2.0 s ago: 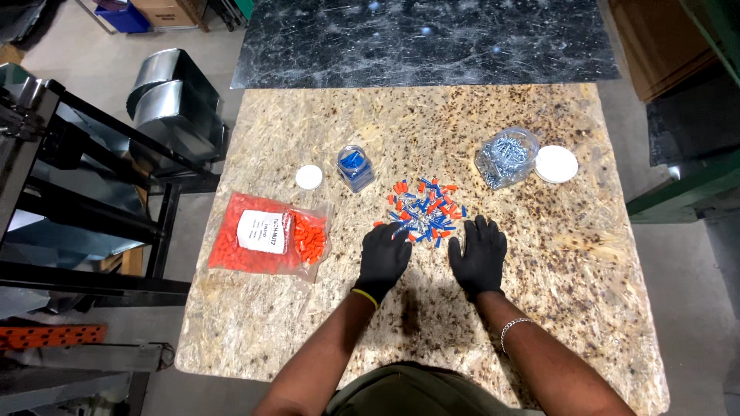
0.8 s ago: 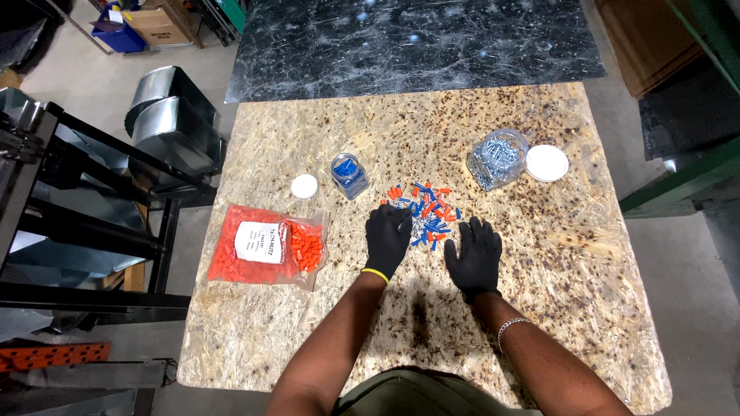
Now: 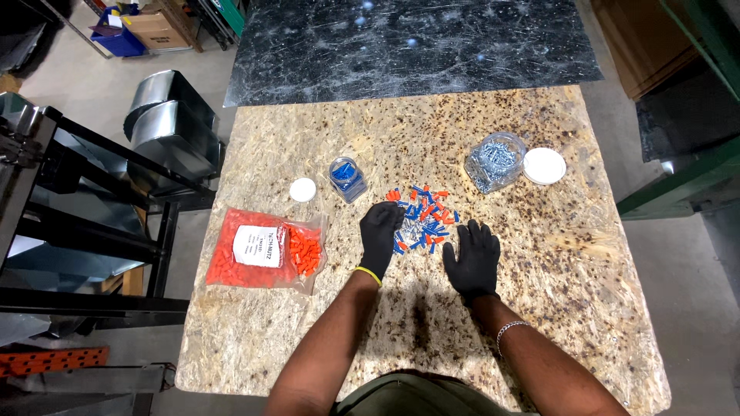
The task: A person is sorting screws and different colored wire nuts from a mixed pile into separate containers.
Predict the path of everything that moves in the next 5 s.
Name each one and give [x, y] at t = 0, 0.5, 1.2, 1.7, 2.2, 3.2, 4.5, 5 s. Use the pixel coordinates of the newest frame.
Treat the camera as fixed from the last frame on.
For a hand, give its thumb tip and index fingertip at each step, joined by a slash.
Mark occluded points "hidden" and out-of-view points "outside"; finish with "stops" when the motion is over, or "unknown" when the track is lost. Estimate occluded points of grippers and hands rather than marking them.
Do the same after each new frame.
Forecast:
silver screw: [401, 209] [400, 202] [478, 150] hidden hidden hidden hidden hidden
silver screw: hidden hidden hidden hidden hidden hidden [390, 192] [453, 160]
left hand: [399, 207]/[395, 206] [399, 201]/[383, 180] [481, 159]/[477, 138] [446, 151]/[444, 141] [369, 205]/[373, 185] [399, 218]/[406, 215] [386, 193]/[388, 192] [450, 163]/[450, 158]

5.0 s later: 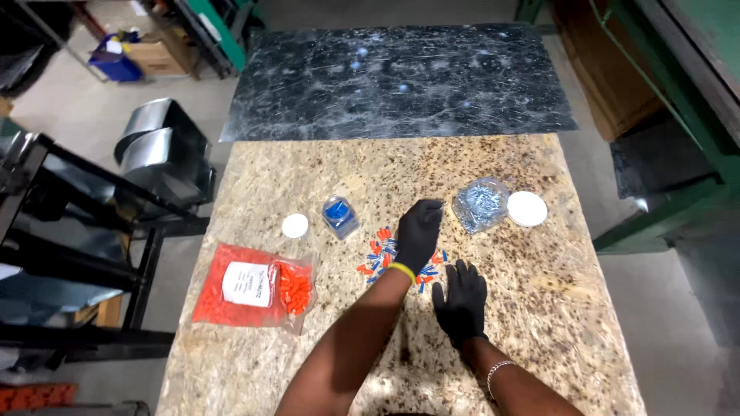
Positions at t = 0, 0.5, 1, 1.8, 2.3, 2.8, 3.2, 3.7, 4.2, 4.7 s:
silver screw: hidden hidden hidden hidden [379, 257] [374, 249] [410, 225] [494, 192] hidden hidden
left hand: [437, 210]/[438, 205] [457, 181]/[462, 175] [363, 267]/[360, 251] [381, 261]/[384, 250] [378, 259]/[378, 254] [377, 252]/[373, 233] [415, 227]/[415, 214] [502, 196]/[501, 187] [409, 202]/[413, 190] [364, 254]/[366, 247]
right hand: [437, 283]/[450, 266] [437, 286]/[450, 268] [438, 298]/[448, 273] [444, 312]/[456, 285] stops

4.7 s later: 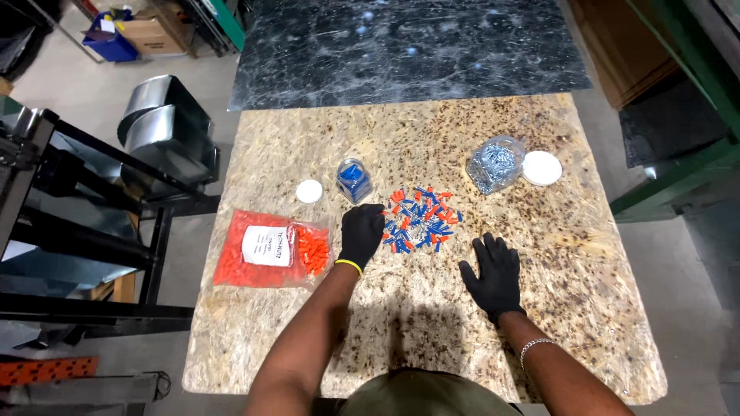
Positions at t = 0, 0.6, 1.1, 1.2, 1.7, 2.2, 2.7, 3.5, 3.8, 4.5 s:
silver screw: hidden hidden hidden hidden [389, 202] [453, 180] hidden hidden hidden hidden
left hand: [382, 213]/[383, 208] [387, 216]/[388, 212] [391, 214]/[389, 219] [393, 215]/[389, 218] [389, 204]/[389, 197] [459, 188]/[450, 184] [464, 144]/[468, 145] [436, 233]/[421, 202] [444, 227]/[448, 208] [418, 213]/[421, 208]

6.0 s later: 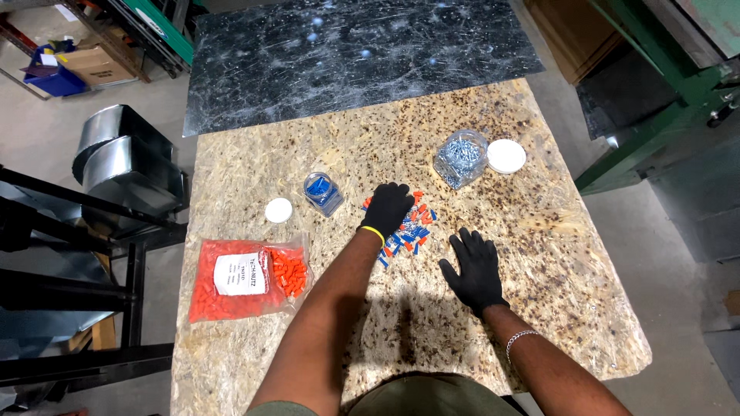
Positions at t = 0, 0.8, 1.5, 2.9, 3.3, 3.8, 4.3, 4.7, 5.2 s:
silver screw: hidden hidden hidden hidden [392, 207] [454, 156] hidden hidden hidden
left hand: [408, 206]/[407, 206] [318, 177]/[313, 172] [374, 209]/[377, 199] [403, 204]/[399, 205] [398, 200]/[396, 194] [457, 156]/[454, 151] [376, 170]/[380, 171] [366, 207]/[362, 191] [372, 209]/[365, 202]

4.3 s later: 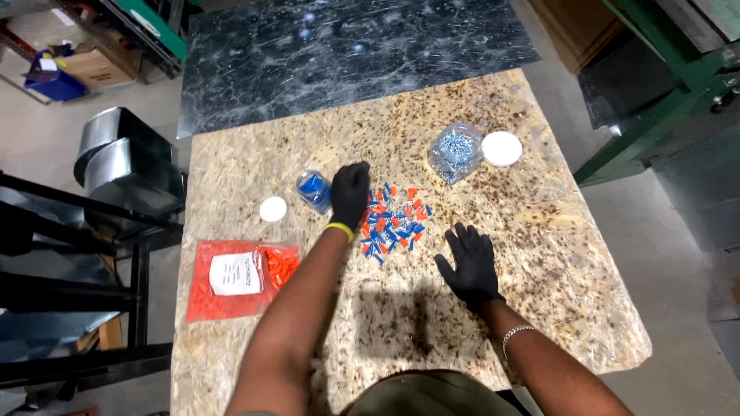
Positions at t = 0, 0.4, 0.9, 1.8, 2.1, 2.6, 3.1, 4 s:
orange wire nut: [379, 195] [379, 195] [359, 199] [339, 206] [275, 229] hidden hidden hidden
left hand: [366, 164]/[371, 165] [359, 202]/[355, 186] [365, 204]/[358, 197] [340, 206]/[344, 200] [287, 224]/[287, 219] [274, 237]/[280, 230] [356, 220]/[357, 210] [357, 213]/[354, 208]

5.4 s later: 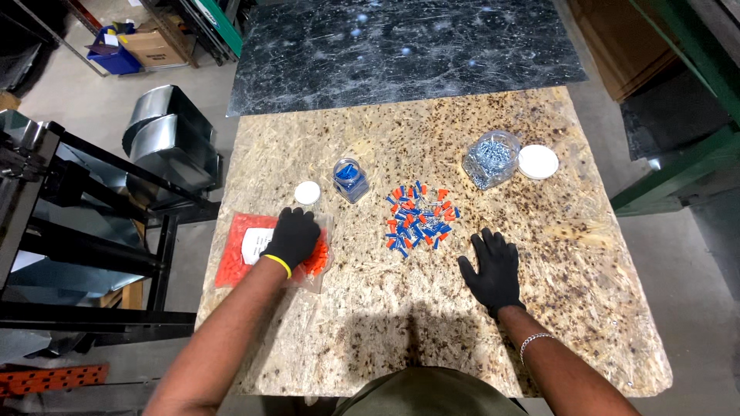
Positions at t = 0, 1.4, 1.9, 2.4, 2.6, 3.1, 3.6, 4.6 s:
blue wire nut: hidden [416, 209] [343, 166] hidden hidden hidden hidden hidden
blue wire nut: hidden hidden hidden hidden hidden hidden [404, 190] [358, 158]
left hand: [315, 233]/[312, 232] [409, 207]/[418, 209] [346, 166]/[344, 160] [362, 167]/[365, 161] [405, 199]/[407, 195] [399, 190]/[402, 182] [406, 193]/[405, 187] [356, 158]/[353, 160]

